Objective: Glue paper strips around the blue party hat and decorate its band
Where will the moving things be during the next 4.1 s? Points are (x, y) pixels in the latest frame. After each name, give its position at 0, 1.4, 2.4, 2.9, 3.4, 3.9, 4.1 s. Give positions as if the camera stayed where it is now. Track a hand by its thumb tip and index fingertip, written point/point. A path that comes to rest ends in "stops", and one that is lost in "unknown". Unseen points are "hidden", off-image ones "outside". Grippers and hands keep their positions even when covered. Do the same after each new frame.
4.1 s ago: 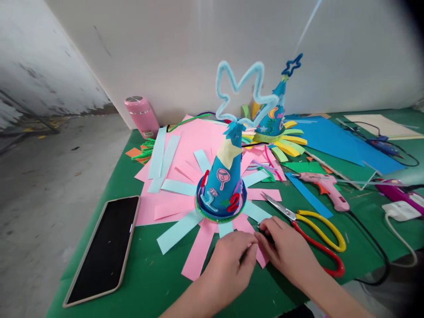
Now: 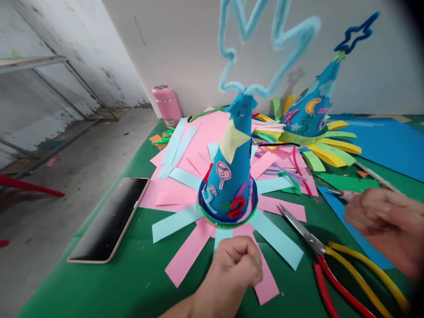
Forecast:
left hand: (259, 270)/(258, 276) (277, 265)/(270, 280) (268, 266)/(254, 273) (270, 266)/(272, 273) (287, 282)/(274, 293) (292, 307)/(278, 313) (296, 308)/(282, 317)
right hand: (348, 202)/(357, 223) (272, 239)/(264, 216) (370, 216)/(380, 218) (299, 218)/(292, 210) (310, 152)/(302, 148) (333, 137)/(323, 129) (329, 173)/(322, 167)

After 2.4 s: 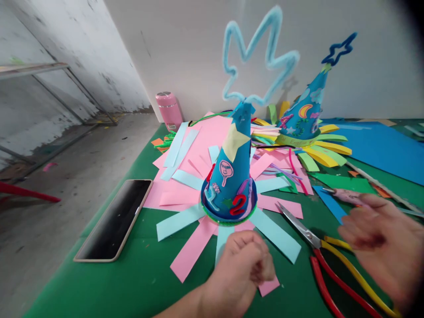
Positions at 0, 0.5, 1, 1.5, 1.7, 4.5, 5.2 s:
left hand: (269, 256)/(257, 263) (271, 258)/(273, 263) (287, 271)/(275, 282) (293, 296)/(279, 300) (296, 297)/(283, 305) (308, 312)/(287, 315) (303, 310)/(293, 311)
right hand: (359, 209)/(368, 210) (296, 213)/(290, 206) (304, 153)/(297, 150) (323, 139)/(315, 132) (322, 172)/(316, 167) (286, 131)/(289, 127) (315, 134)/(307, 150)

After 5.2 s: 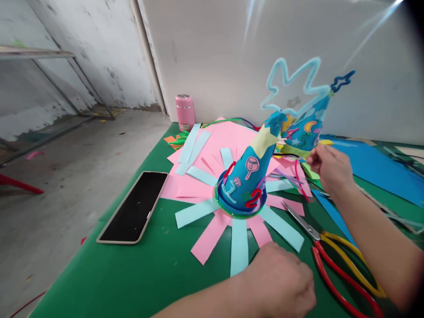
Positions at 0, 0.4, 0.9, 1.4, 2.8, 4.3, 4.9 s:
blue party hat with light blue star and pink and blue paper strips: (249, 171) (249, 171) (239, 171) (246, 168) stops
scissors with red and yellow handles: (318, 238) (318, 238) (318, 238) (319, 238) (339, 217) (336, 215) (336, 215)
left hand: (308, 288)/(299, 290) (302, 314)/(289, 317) (209, 217)/(200, 228) (212, 211)/(209, 221) (231, 211)/(228, 218) (228, 208)/(247, 219) (231, 208)/(252, 218)
right hand: (317, 143)/(310, 156) (280, 245)/(269, 230) (245, 260)/(234, 242) (338, 268)/(334, 243) (357, 245)/(356, 233) (260, 243)/(253, 233) (254, 241)/(251, 243)

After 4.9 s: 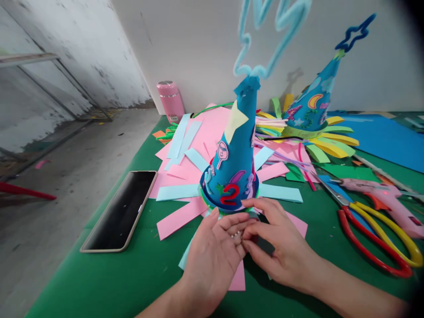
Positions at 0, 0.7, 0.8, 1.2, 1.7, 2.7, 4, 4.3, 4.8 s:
left hand: (221, 207)/(246, 216) (231, 211)/(251, 218) (231, 211)/(249, 219) (231, 211)/(246, 216) (253, 227)/(252, 238) (252, 230)/(244, 241) (287, 179)/(285, 178) (311, 251)/(308, 257) (143, 160)/(148, 166)
right hand: (250, 241)/(247, 243) (249, 236)/(248, 240) (248, 238)/(246, 239) (247, 237)/(245, 239) (254, 224)/(252, 228) (257, 235)/(248, 230) (341, 181)/(336, 176) (343, 184)/(335, 179) (326, 187)/(320, 183)

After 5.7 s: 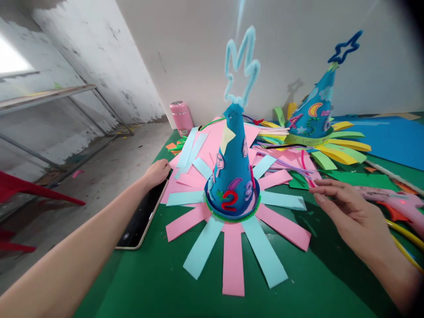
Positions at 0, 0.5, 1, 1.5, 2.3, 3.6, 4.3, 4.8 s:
pink hot glue gun: (396, 201) (396, 201) (396, 201) (396, 201) (396, 201) hidden (307, 236) (290, 236)
left hand: (170, 165)/(169, 171) (169, 164)/(170, 171) (164, 160)/(164, 165) (236, 234)/(235, 244) (263, 264)/(266, 267) (257, 283)/(261, 287) (249, 285)/(259, 282) (247, 286)/(258, 280)
right hand: (319, 195)/(311, 193) (319, 196)/(312, 193) (318, 195)/(311, 193) (308, 206)/(305, 194) (322, 225)/(314, 215) unknown

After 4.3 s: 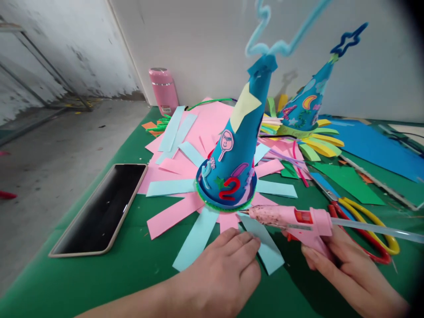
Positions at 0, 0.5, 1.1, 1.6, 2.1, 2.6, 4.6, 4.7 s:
pink hot glue gun: (303, 223) (290, 224) (284, 226) (283, 227) (285, 227) (285, 227) (373, 183) (376, 183)
left hand: (250, 278)/(258, 272) (248, 279)/(256, 270) (252, 281)/(254, 270) (252, 281)/(252, 273) (251, 279)/(252, 273) (251, 278)/(251, 275) (242, 251)/(247, 265) (242, 251)/(246, 266)
right hand: (307, 254)/(300, 235) (294, 249)/(287, 231) (285, 246)/(276, 222) (286, 245)/(280, 232) (288, 245)/(280, 227) (290, 245)/(280, 225) (375, 192)/(380, 192) (378, 192)/(383, 192)

